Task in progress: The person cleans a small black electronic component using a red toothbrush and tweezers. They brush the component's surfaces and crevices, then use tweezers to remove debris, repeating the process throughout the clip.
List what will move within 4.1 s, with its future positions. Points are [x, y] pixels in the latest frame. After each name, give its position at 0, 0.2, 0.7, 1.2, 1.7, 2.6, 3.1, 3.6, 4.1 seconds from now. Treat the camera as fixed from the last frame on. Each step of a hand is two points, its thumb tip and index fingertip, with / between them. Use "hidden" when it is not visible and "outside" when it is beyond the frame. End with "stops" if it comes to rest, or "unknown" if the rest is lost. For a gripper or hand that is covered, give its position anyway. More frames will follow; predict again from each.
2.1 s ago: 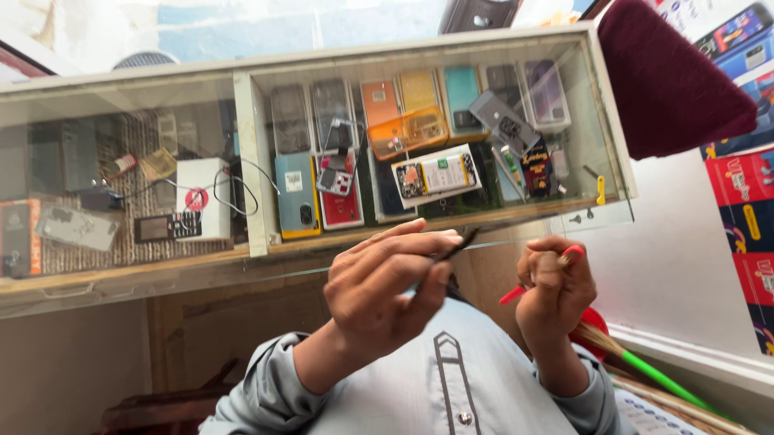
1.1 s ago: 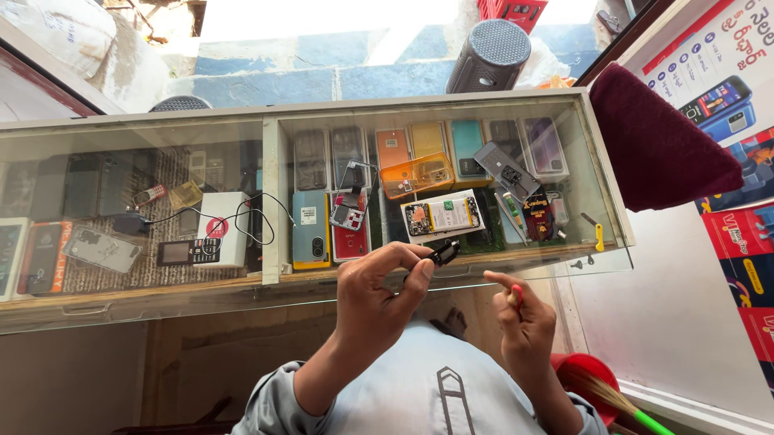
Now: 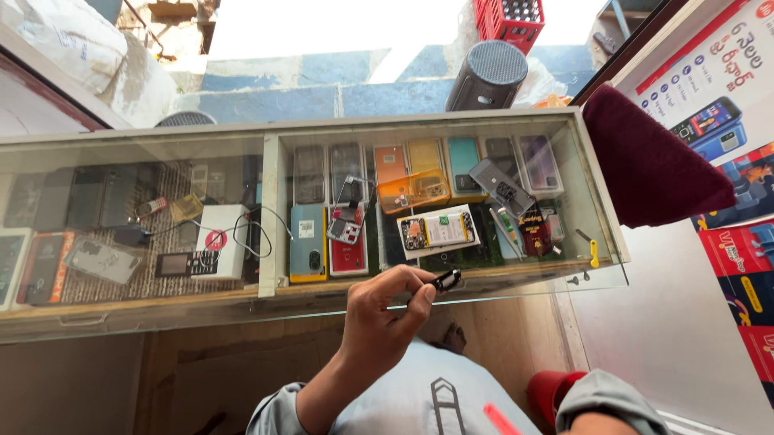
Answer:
small black electronic component: [446, 280] [417, 242] [412, 243] [417, 253] [443, 267] [445, 259] [418, 244] [412, 237] [438, 255]
red toothbrush: [503, 422] [578, 328] [436, 346] [482, 334] [479, 316] [481, 302] [560, 192] [481, 282] [469, 290]
left hand: [427, 290]/[424, 294] [403, 255]/[404, 263] [397, 244]/[393, 261] [409, 257]/[406, 271] [429, 272]/[428, 283] [429, 262]/[429, 272] [404, 249]/[405, 267] [399, 243]/[404, 257] [423, 259]/[423, 272]
right hand: [545, 321]/[542, 210] [561, 301]/[561, 178] [413, 347]/[357, 312] [458, 301]/[442, 296] [478, 287]/[453, 298] [507, 263]/[488, 269] [642, 135]/[611, 160] [509, 241]/[490, 253] [468, 290]/[452, 281]

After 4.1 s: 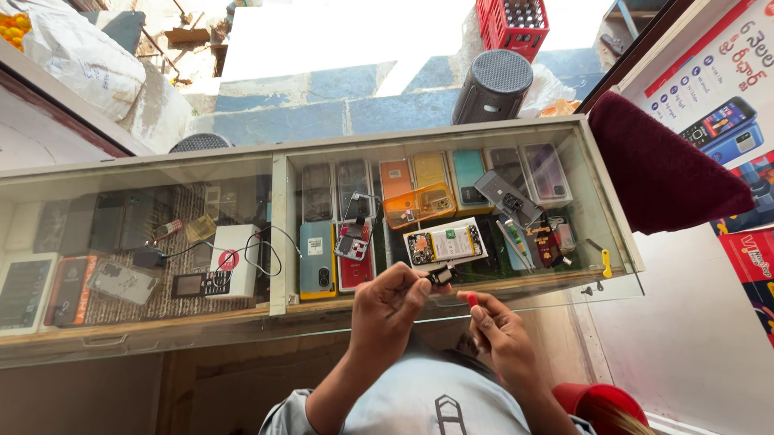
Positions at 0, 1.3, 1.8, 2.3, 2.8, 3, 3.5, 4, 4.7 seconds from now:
small black electronic component: [440, 277] [488, 238] [453, 215] [464, 225] [464, 222] stops
red toothbrush: [476, 308] [638, 161] [486, 286] [501, 287] [511, 276] [510, 275] [500, 279] [498, 274] [512, 275]
left hand: [425, 281]/[426, 294] [472, 248]/[472, 261] [436, 221]/[438, 236] [448, 230]/[452, 242] [447, 226]/[454, 234] [446, 223]/[450, 236] stops
right hand: [476, 308]/[460, 299] [696, 125]/[672, 118] [478, 263]/[466, 255] [492, 260]/[481, 253] [508, 251]/[494, 238] [508, 249]/[498, 236] [504, 244]/[491, 236] [488, 258]/[482, 249] [526, 219]/[507, 216]

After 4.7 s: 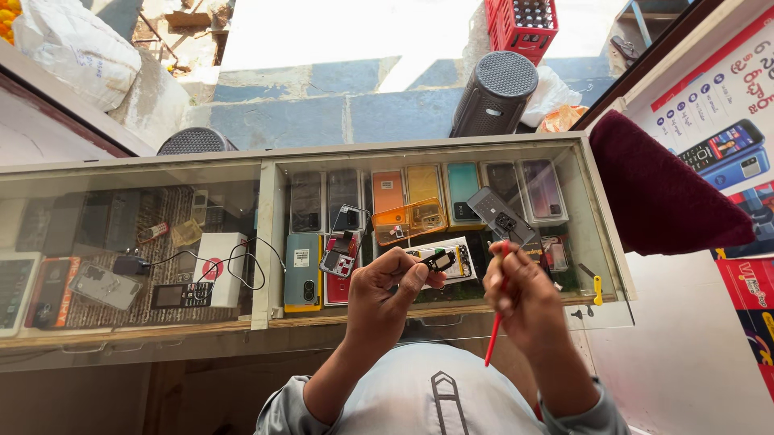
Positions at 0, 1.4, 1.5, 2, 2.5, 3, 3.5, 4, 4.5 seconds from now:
small black electronic component: [440, 261] [449, 247] [451, 243] [479, 258] [494, 273] [500, 264] [481, 270] [473, 277] [460, 277]
red toothbrush: [497, 314] [495, 302] [498, 297] [510, 283] [506, 271] [489, 280] [569, 278] [505, 285] [497, 283]
left hand: [422, 265]/[426, 278] [428, 253]/[429, 268] [430, 250]/[433, 264] [472, 272]/[465, 274] [490, 285]/[481, 289] [482, 281]/[478, 284] [458, 264]/[454, 283] [459, 268]/[461, 287] [452, 278]/[454, 294]
right hand: [515, 256]/[495, 251] [503, 276]/[488, 263] [507, 276]/[496, 262] [519, 281]/[518, 275] [509, 275]/[515, 278] [501, 268]/[511, 273] [594, 260]/[592, 272] [496, 274]/[505, 274] [484, 278]/[492, 281]

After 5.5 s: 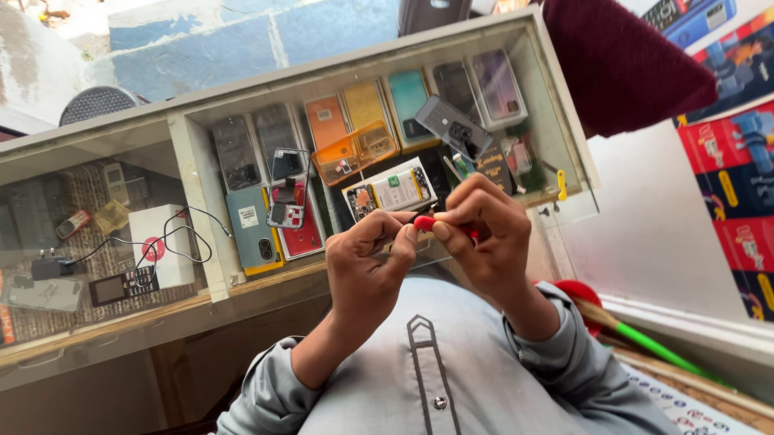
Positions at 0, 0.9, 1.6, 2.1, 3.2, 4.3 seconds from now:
small black electronic component: [423, 214] [402, 213] [404, 210] [409, 219] [434, 248] [434, 257]
red toothbrush: [450, 230] [521, 149] [505, 164] stops
metal tweezers: [455, 170] [455, 170] [455, 170] [463, 172] [515, 311] hidden
left hand: [408, 229]/[409, 240] [384, 216]/[384, 235] [385, 212]/[389, 234] [389, 218]/[393, 240] [405, 242]/[399, 267] [421, 270]/[416, 288]
right hand: [436, 215]/[447, 219] [519, 152]/[527, 140] [529, 180]/[530, 179] [463, 197]/[467, 187] [535, 249]/[567, 243] [462, 289]/[484, 282]

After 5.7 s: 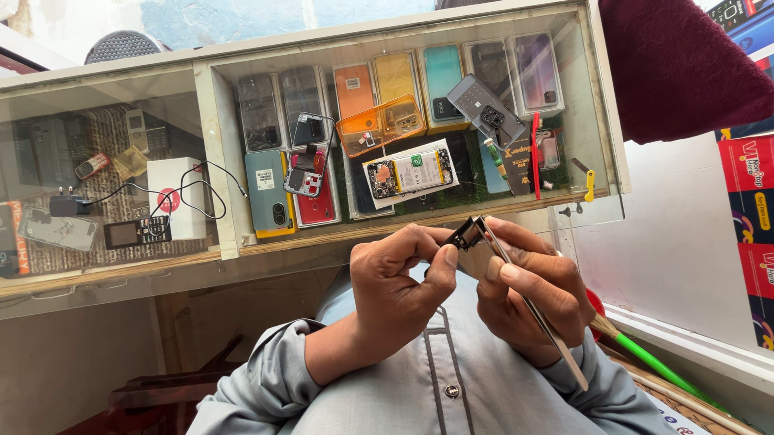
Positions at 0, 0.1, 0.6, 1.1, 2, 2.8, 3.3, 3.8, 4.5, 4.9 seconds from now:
small black electronic component: [464, 234] [465, 232] [464, 231] [454, 224] [454, 240] [444, 232] [446, 228] stops
metal tweezers: [533, 304] [533, 307] [536, 303] [526, 287] [549, 263] [577, 267] [535, 275] [534, 274] [543, 253] [547, 242]
left hand: [451, 248]/[440, 263] [452, 247]/[441, 264] [444, 241]/[434, 260] [432, 223]/[423, 243] [435, 224]/[413, 247] [422, 214]/[405, 240] [423, 219]/[411, 246] [424, 220]/[412, 247] [427, 212]/[414, 237] [424, 211]/[415, 236]
right hand: [490, 262]/[515, 263] [488, 260]/[514, 261] [488, 262]/[514, 260] [474, 250]/[490, 252] [486, 251]/[502, 248] [529, 234]/[548, 230] [479, 239]/[495, 234] [481, 237]/[497, 234] [486, 232]/[501, 226] [494, 231]/[507, 222]

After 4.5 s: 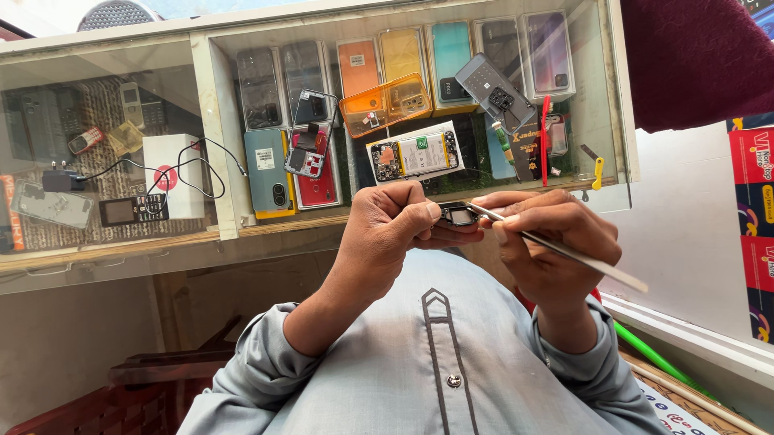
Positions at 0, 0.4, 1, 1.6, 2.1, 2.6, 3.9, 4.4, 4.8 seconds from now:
small black electronic component: [457, 215] [459, 216] [469, 220] [480, 239] [478, 242] [470, 218] [427, 192] [442, 199] [447, 203]
red toothbrush: [544, 141] [544, 141] [544, 141] [544, 141] [544, 141] [544, 141] [539, 117] [588, 150] [567, 189]
metal tweezers: [556, 247] [562, 235] [568, 239] [578, 250] [577, 241] [573, 206] [502, 175] stops
left hand: [435, 200]/[421, 226] [433, 198]/[421, 224] [449, 207]/[429, 231] [456, 221]/[429, 241] [448, 213]/[441, 231] [448, 206]/[434, 233] [411, 202]/[410, 215] [427, 207]/[428, 220] [434, 210]/[431, 223]
right hand: [496, 222]/[513, 217] [505, 222]/[519, 213] [504, 226]/[517, 221] [519, 243]/[535, 234] [536, 238]/[547, 234] [548, 215]/[575, 174] [532, 129]/[544, 111] [586, 146]/[562, 167] [576, 169]/[548, 178]

